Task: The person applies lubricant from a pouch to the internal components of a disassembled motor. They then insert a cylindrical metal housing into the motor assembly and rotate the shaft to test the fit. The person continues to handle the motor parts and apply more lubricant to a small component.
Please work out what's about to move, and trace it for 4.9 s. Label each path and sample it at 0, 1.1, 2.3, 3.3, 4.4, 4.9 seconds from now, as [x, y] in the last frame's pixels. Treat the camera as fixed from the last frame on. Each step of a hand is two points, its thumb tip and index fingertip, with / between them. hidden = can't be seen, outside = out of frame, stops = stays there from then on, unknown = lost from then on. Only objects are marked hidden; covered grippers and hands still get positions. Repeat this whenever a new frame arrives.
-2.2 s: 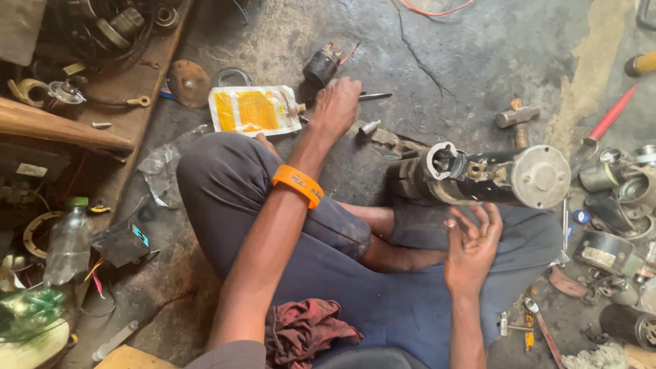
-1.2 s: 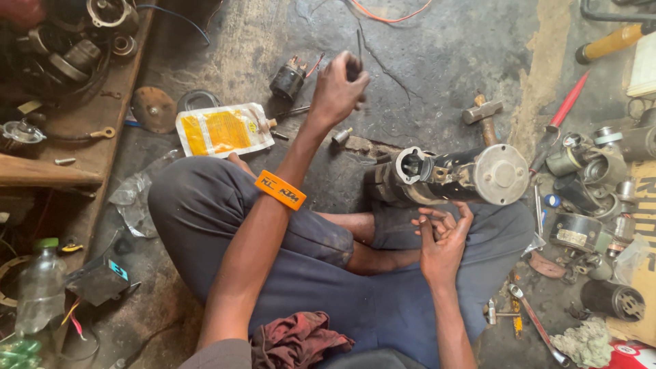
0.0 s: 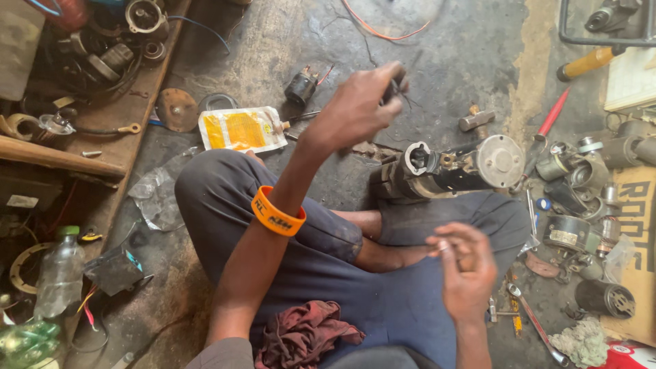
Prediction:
long dark through-bolt: [400, 82] [461, 111] [361, 155] [342, 170] stops
left hand: [402, 99]/[402, 91] [467, 127]/[472, 118] [349, 162]/[348, 156] [312, 88]/[302, 73] [301, 72]/[277, 56] [257, 136]/[258, 117]
right hand: [442, 243]/[452, 226] [414, 199]/[475, 180] [470, 226]/[495, 197] [438, 240]/[440, 225] [330, 144]/[352, 129] [337, 139]/[343, 132]

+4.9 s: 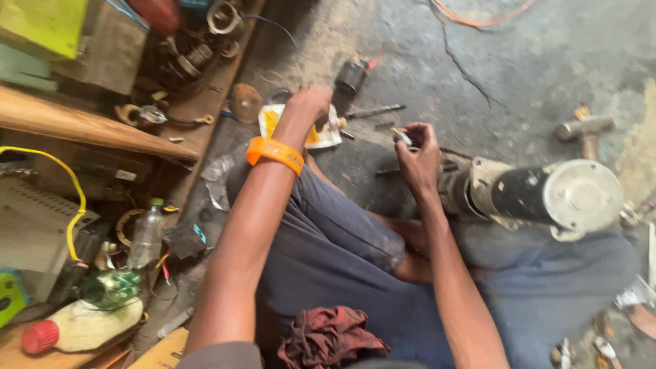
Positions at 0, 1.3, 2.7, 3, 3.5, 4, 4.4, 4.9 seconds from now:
yellow and white grease pouch: [302, 126] [350, 130] [354, 121] [353, 125] [353, 129] [350, 130] [351, 132] [363, 142]
small cylindrical metal plunger: [404, 137] [429, 111] [433, 108] [423, 110] [423, 112] [423, 111] [405, 137] [410, 137]
left hand: [317, 128]/[321, 108] [382, 130]/[391, 120] [387, 120]/[389, 103] [393, 116]/[390, 103] [382, 102]/[388, 96] [382, 102]/[383, 97] [386, 105]/[384, 95] [405, 111]/[392, 102]
right hand: [398, 136]/[406, 129] [438, 114]/[442, 102] [440, 112]/[454, 95] [428, 114]/[444, 95] [426, 114]/[435, 103] [424, 119]/[434, 111] [410, 126]/[413, 104] [417, 124]/[415, 103]

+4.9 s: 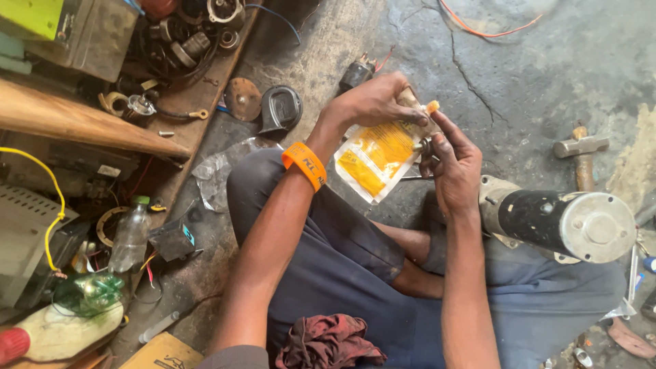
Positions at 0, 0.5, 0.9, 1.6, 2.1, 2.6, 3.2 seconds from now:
small cylindrical metal plunger: [427, 150] [440, 153] [441, 154] [450, 155] [439, 156] [453, 150] [457, 153]
left hand: [424, 122]/[409, 110] [424, 127]/[428, 123] [420, 128]/[418, 122] [419, 115]/[417, 112] [421, 113]/[410, 111] [422, 135]/[425, 132] [428, 129]/[422, 134]
right hand: [436, 138]/[434, 114] [446, 140]/[452, 104] [445, 141]/[447, 107] [458, 145]/[473, 104] [444, 130]/[458, 106] [423, 138]/[459, 102] [421, 143]/[461, 101]

